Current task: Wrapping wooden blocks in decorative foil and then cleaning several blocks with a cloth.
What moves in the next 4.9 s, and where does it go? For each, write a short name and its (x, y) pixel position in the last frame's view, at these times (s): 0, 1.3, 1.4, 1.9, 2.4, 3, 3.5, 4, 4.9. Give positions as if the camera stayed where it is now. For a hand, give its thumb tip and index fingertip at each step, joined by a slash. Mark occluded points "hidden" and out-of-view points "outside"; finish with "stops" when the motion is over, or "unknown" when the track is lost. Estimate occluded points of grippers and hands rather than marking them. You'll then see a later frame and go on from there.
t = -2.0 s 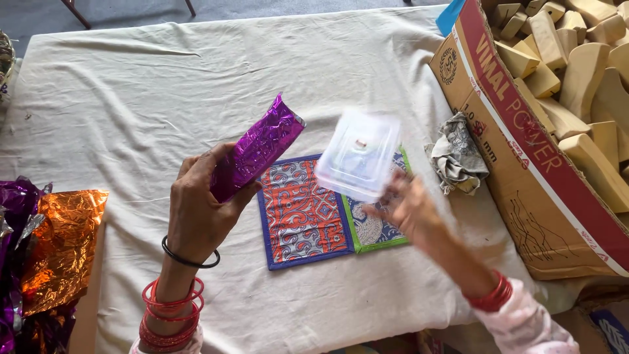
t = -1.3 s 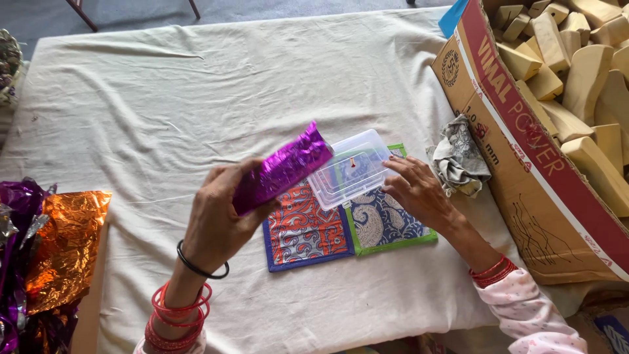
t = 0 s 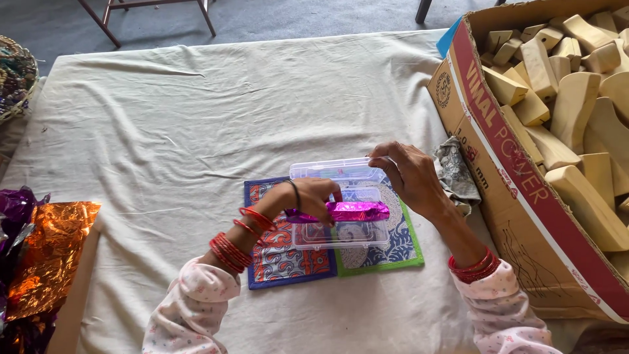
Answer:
purple foil-wrapped block: (342, 211) (339, 198) (340, 202) (338, 198) (333, 194) (327, 194) (331, 190) (333, 195) (340, 198)
left hand: (330, 228)/(336, 203) (330, 197)/(334, 187) (329, 195)/(335, 184) (331, 209)/(332, 178) (322, 205)/(329, 175) (309, 206)/(290, 158) (310, 208)/(294, 166) (313, 202)/(291, 178) (320, 195)/(326, 185)
right hand: (371, 162)/(376, 155) (368, 209)/(368, 203) (363, 234)/(364, 224) (338, 209)/(337, 178) (336, 210)/(345, 185) (338, 213)/(339, 187) (344, 204)/(346, 177) (342, 211)/(346, 182) (345, 217)/(348, 186)

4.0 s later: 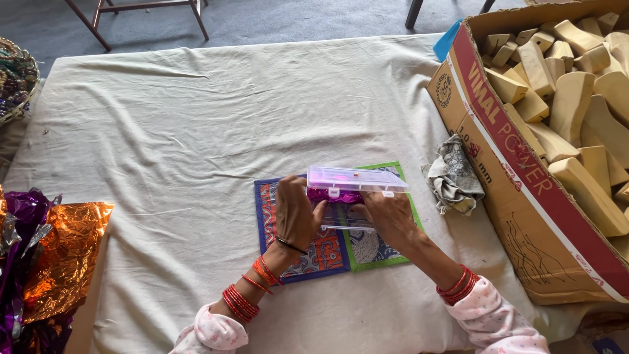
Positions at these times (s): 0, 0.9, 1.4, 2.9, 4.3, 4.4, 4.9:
purple foil-wrapped block: (344, 196) (350, 198) (349, 204) (350, 197) (344, 182) stops
clear plastic box with hinged lid: (352, 199) (352, 203) (349, 204) (355, 194) (347, 187) (348, 186) (341, 184)
left hand: (325, 203)/(304, 178) (330, 196)/(336, 186) (331, 207)/(334, 197) (339, 206)/(341, 189) (334, 202)/(302, 148) (330, 206)/(308, 150) (282, 168)/(286, 159)
right hand: (353, 211)/(357, 182) (357, 217)/(358, 186) (361, 222)/(365, 198) (360, 210)/(364, 193) (368, 200)/(374, 188) (375, 200)/(379, 190) (375, 212)/(363, 194)

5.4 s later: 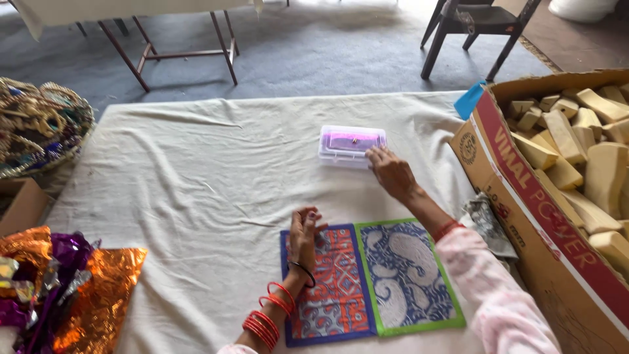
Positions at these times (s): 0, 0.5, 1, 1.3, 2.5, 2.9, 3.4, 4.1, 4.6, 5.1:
purple foil-wrapped block: (353, 141) (348, 105) (340, 106) stops
clear plastic box with hinged lid: (352, 146) (348, 109) (339, 110) stops
left hand: (310, 214)/(313, 209) (312, 213)/(320, 217) (303, 217)/(309, 219) (311, 215)/(315, 219) (317, 220)/(318, 224) stops
right hand: (370, 166)/(367, 151) (369, 125)/(362, 112) (390, 120)/(385, 118) (477, 125)/(480, 121) (507, 149)/(487, 130) (490, 158)/(481, 114) (475, 137)/(467, 111) (477, 124)/(476, 120) (471, 123)/(459, 94) (495, 100)/(489, 97)

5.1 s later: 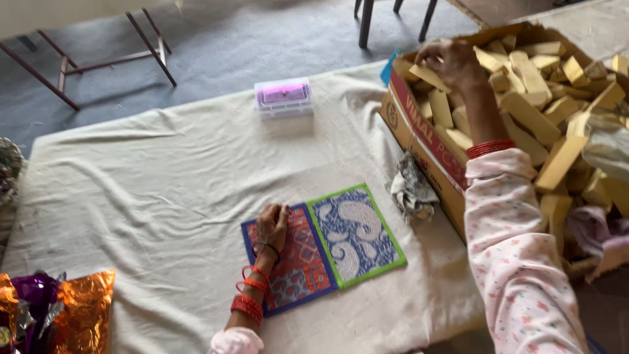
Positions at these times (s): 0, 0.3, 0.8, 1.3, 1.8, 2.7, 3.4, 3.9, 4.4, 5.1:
small wooden block: hidden hidden hidden hidden hidden (366, 232) (333, 237) (334, 214) (343, 211) (327, 224)
small wooden block: hidden hidden hidden hidden hidden (318, 238) (333, 266) stops
small wooden block: (429, 78) (440, 64) (446, 66) stops
grey cleaning cloth: (413, 189) (413, 189) (413, 189) (413, 189) (413, 189) (413, 189) (404, 177) (385, 187) (330, 233) (325, 249)
left hand: (285, 206)/(285, 212) (288, 208)/(288, 214) (287, 206)/(286, 211) (289, 204)/(288, 210) (287, 204)/(284, 210) (290, 205)/(288, 212) (296, 212)/(295, 207) (352, 235)/(343, 218) (321, 223)/(341, 218) (320, 229)/(330, 211)
right hand: (424, 64)/(419, 63) (441, 61)/(444, 56) (413, 85)/(410, 72) (435, 89)/(421, 72) (427, 78)/(409, 65) (335, 212)/(329, 207) (413, 187)/(407, 177) (405, 167)/(402, 157) (346, 243)/(342, 228) (338, 260)/(323, 251)

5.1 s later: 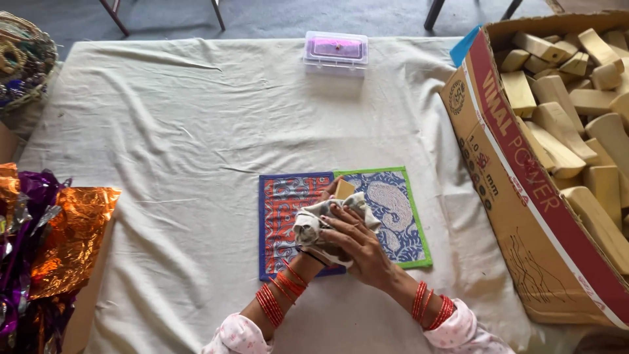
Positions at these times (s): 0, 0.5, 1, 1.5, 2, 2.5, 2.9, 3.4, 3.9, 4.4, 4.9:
small wooden block: (341, 195) (348, 216) (355, 235) (361, 252) (354, 229) (350, 212) (346, 197) (347, 212) (358, 220) (360, 189) (317, 175)
grey cleaning cloth: (332, 222) (357, 246) (391, 338) (361, 226) (361, 185) (338, 218) (339, 221) (384, 187) (366, 194) (336, 223) (381, 196)
left hand: (331, 198)/(348, 181) (362, 236)/(369, 212) (356, 231)/(370, 214) (351, 226)/(371, 217) (346, 211)/(361, 198) (325, 232)/(352, 198) (304, 205)/(350, 190) (348, 210)/(361, 190) (348, 197)/(365, 185) (334, 198)/(360, 192) (337, 185)/(329, 166)
right hand: (344, 238)/(329, 222) (358, 278)/(352, 263) (375, 338)/(372, 335) (371, 246)/(365, 229) (368, 213)/(364, 194) (344, 248)/(338, 225) (341, 250)/(328, 234) (395, 194)/(390, 175) (375, 214)/(369, 194) (357, 230)/(348, 211) (410, 175)/(403, 165)

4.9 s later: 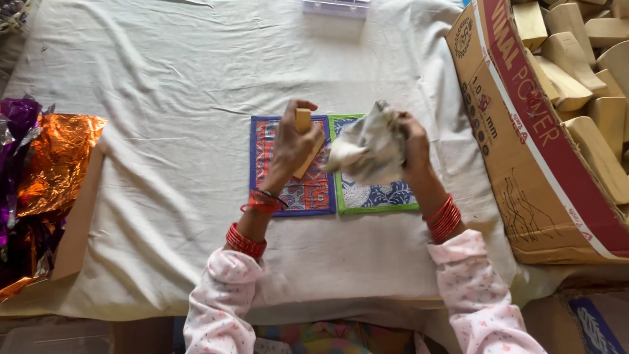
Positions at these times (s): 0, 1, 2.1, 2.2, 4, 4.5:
small wooden block: (304, 121) (302, 138) (271, 146) (278, 149) (295, 290) (295, 290)
grey cleaning cloth: (369, 146) (380, 173) (366, 175) (373, 177) (403, 277) (403, 277)
orange patterned mat with blue border: (292, 165) (293, 179) (296, 175) stops
blue paisley mat with green border: (374, 164) (377, 178) (379, 171) stops
left hand: (321, 126)/(314, 107) (299, 146)/(304, 130) (288, 128)/(285, 107) (294, 129)/(291, 108) unknown
right hand: (397, 121)/(391, 113) (368, 137)/(360, 130) (368, 131)/(366, 114) (370, 127)/(372, 106) unknown

